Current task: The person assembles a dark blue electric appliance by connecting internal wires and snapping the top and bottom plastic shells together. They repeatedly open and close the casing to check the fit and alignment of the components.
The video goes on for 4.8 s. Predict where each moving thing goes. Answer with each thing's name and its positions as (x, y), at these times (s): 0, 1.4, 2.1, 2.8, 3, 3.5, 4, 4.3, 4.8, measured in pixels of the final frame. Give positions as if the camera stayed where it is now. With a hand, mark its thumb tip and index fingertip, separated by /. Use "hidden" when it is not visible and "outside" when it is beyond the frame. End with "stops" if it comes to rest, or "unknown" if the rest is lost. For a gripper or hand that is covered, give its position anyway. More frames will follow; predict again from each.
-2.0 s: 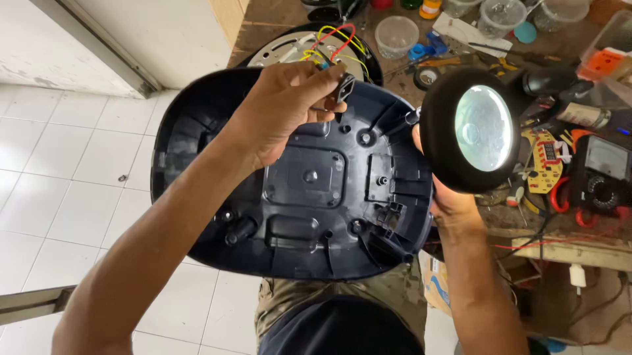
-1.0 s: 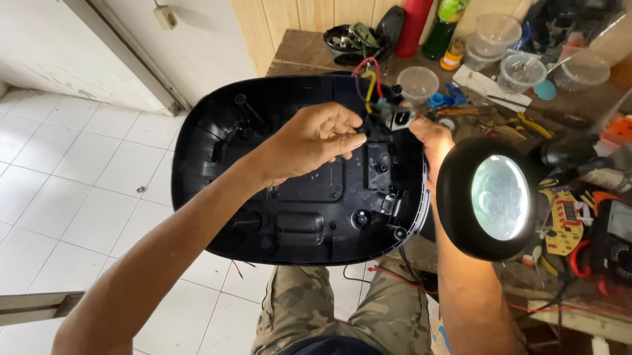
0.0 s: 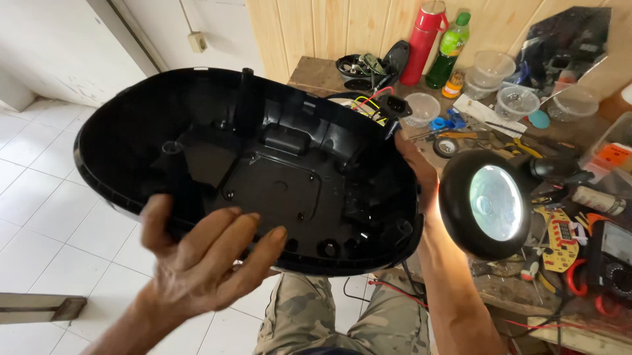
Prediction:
dark blue plastic bottom shell: (255, 176) (294, 112) (259, 97) (247, 67) (258, 31) (303, 45) (278, 46) (290, 53) (281, 111)
black power socket with wires: (395, 106) hidden hidden (383, 144) (410, 69) (376, 46) (376, 70) (397, 64) (392, 101)
left hand: (271, 241)/(278, 239) (319, 161)/(307, 65) (236, 77)/outside (199, 43)/outside (193, 47)/outside (228, 90)/outside (191, 76)/outside (189, 118)/(147, 54) (209, 133)/(179, 87)
right hand: (400, 141)/(386, 129) (376, 60)/(339, 45) (391, 216)/(351, 192) (380, 161)/(375, 151) (400, 87)/(394, 88) (366, 52)/(366, 52) (368, 89)/(367, 80) (378, 71)/(363, 69) (362, 91)/(351, 80)

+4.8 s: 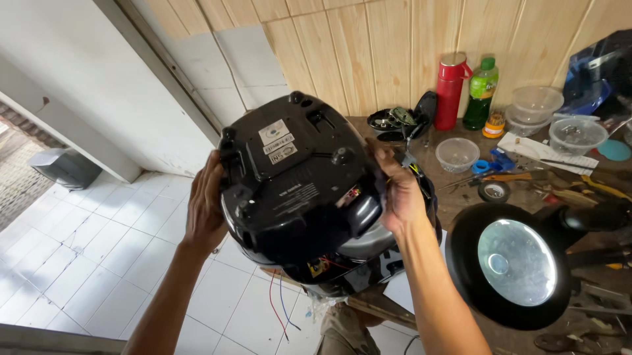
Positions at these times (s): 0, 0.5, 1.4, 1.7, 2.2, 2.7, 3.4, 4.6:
dark blue plastic bottom shell: (301, 177) (315, 156) (288, 136) (287, 136) (231, 112) (280, 187) (322, 211) (339, 207)
black power socket with wires: (403, 158) (414, 161) (390, 145) (360, 129) (374, 119) (388, 137) (360, 136) (360, 141)
left hand: (244, 201)/(221, 169) (276, 169)/(257, 127) (233, 186)/(211, 142) (238, 174)/(214, 127) (171, 91)/(163, 92) (236, 137)/(225, 144) (322, 211)/(281, 161) (360, 215)/(304, 149)
right hand: (371, 153)/(363, 144) (392, 158)/(386, 150) (383, 153)/(372, 149) (350, 147)/(351, 138) (372, 140)/(376, 132) (383, 156)/(393, 147) (355, 152)/(369, 149) (367, 145)/(377, 166)

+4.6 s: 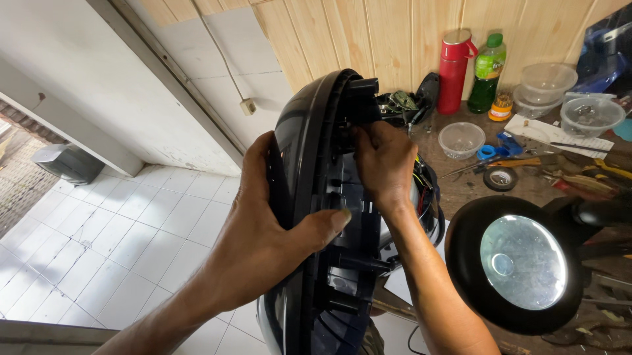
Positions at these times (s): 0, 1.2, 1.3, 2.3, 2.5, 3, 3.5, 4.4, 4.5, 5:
dark blue plastic bottom shell: (321, 207) (321, 191) (322, 191) (307, 181) (313, 180) (309, 177) (315, 180) (313, 176) (310, 178) (314, 183)
black power socket with wires: (351, 130) hidden hidden hidden hidden hidden hidden (370, 124) (372, 122) (376, 126)
left hand: (340, 217)/(284, 143) (322, 260)/(278, 136) (322, 264)/(287, 137) (289, 230)/(293, 116) (295, 242)/(299, 119) (282, 222)/(291, 114) (295, 233)/(298, 119) (315, 171)/(306, 92) (316, 169)/(302, 93) (324, 170)/(307, 94)
right hand: (358, 135)/(369, 157) (371, 122)/(415, 70) (383, 131)/(385, 109) (390, 140)/(402, 139) (383, 140)/(379, 114) (380, 140)/(380, 130) (387, 133)/(402, 137) (389, 150)/(409, 146) (383, 158)/(392, 159) (381, 155)/(389, 143)

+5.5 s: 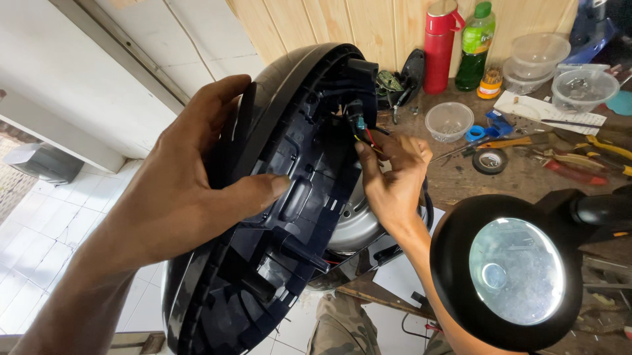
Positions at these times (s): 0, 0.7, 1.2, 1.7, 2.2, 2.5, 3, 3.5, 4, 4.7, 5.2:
dark blue plastic bottom shell: (276, 197) (286, 195) (297, 197) (311, 194) (317, 192) (325, 189) (326, 191) (334, 198) (319, 204) stops
black power socket with wires: (355, 114) (346, 119) (363, 127) hidden hidden hidden hidden hidden hidden hidden (366, 125)
left hand: (284, 185)/(257, 87) (308, 210)/(269, 99) (320, 237)/(266, 107) (332, 256)/(279, 117) (340, 254)/(290, 114) (346, 251)/(296, 112) (348, 252)/(302, 113) (352, 270)/(307, 122) (344, 259)/(287, 114) (349, 256)/(292, 113) (352, 253)/(291, 112)
right hand: (360, 150)/(364, 141) (350, 150)/(352, 172) (369, 154)/(369, 178) (366, 153)/(373, 173) (362, 157)/(363, 173) (346, 155)/(352, 146) (366, 160)/(357, 139) (355, 164)/(354, 167) (363, 150)/(361, 125) (348, 151)/(347, 136) (358, 145)/(369, 142)

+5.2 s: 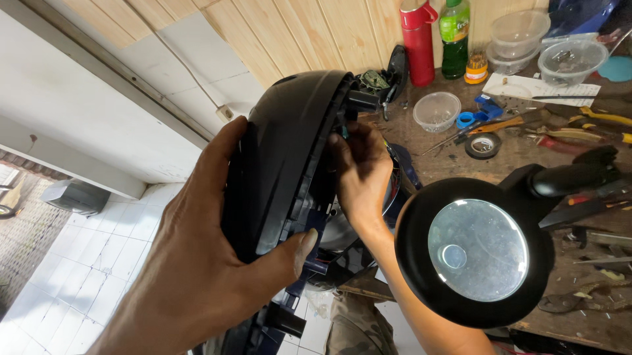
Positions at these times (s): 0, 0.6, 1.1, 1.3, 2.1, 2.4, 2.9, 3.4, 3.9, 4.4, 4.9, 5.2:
left hand: (309, 242)/(248, 122) (311, 247)/(249, 122) (310, 248)/(247, 125) (309, 253)/(247, 127) (308, 267)/(240, 138) (310, 267)/(244, 137) (312, 267)/(244, 140) (307, 275)/(240, 145) (307, 266)/(243, 137) (310, 273)/(246, 142) (307, 278)/(238, 149) (296, 276)/(237, 145)
right hand: (335, 144)/(346, 139) (339, 137)/(341, 148) (341, 137)/(335, 147) (334, 133)/(334, 153) (329, 137)/(325, 148) (336, 146)/(340, 165) (331, 142)/(330, 156) (325, 141)/(324, 152) (337, 140)/(333, 153) (346, 141)/(341, 161) (331, 140)/(324, 142) (329, 145)/(342, 161)

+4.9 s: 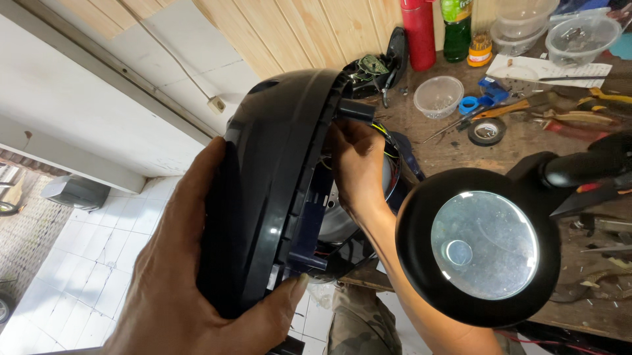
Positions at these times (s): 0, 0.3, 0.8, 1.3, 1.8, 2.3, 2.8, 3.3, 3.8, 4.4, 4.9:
dark blue plastic bottom shell: (269, 202) (260, 204) (238, 229) (225, 249) (226, 236) (222, 202) (278, 164) (306, 212) (310, 209) (335, 218) (341, 202)
black power socket with wires: hidden hidden hidden (323, 116) (383, 168) (416, 162) (422, 144) (376, 144) (337, 142) (277, 136) (274, 153)
left hand: (300, 283)/(224, 145) (288, 281)/(222, 141) (249, 227)/(200, 120) (231, 237)/(186, 133) (213, 221)/(174, 117) (130, 159)/(176, 103) (199, 152)/(219, 122) (244, 234)/(241, 209) (252, 173)/(245, 149) (279, 180)/(287, 180) (272, 182)/(282, 180)
right hand: (327, 131)/(319, 134) (324, 137)/(338, 153) (311, 151)/(321, 140) (333, 168)/(335, 155) (366, 175)/(373, 183) (380, 159)/(384, 145) (371, 154)/(380, 136) (379, 161)/(380, 167) (344, 150)/(333, 135) (257, 136)/(272, 137) (280, 169)/(284, 151)

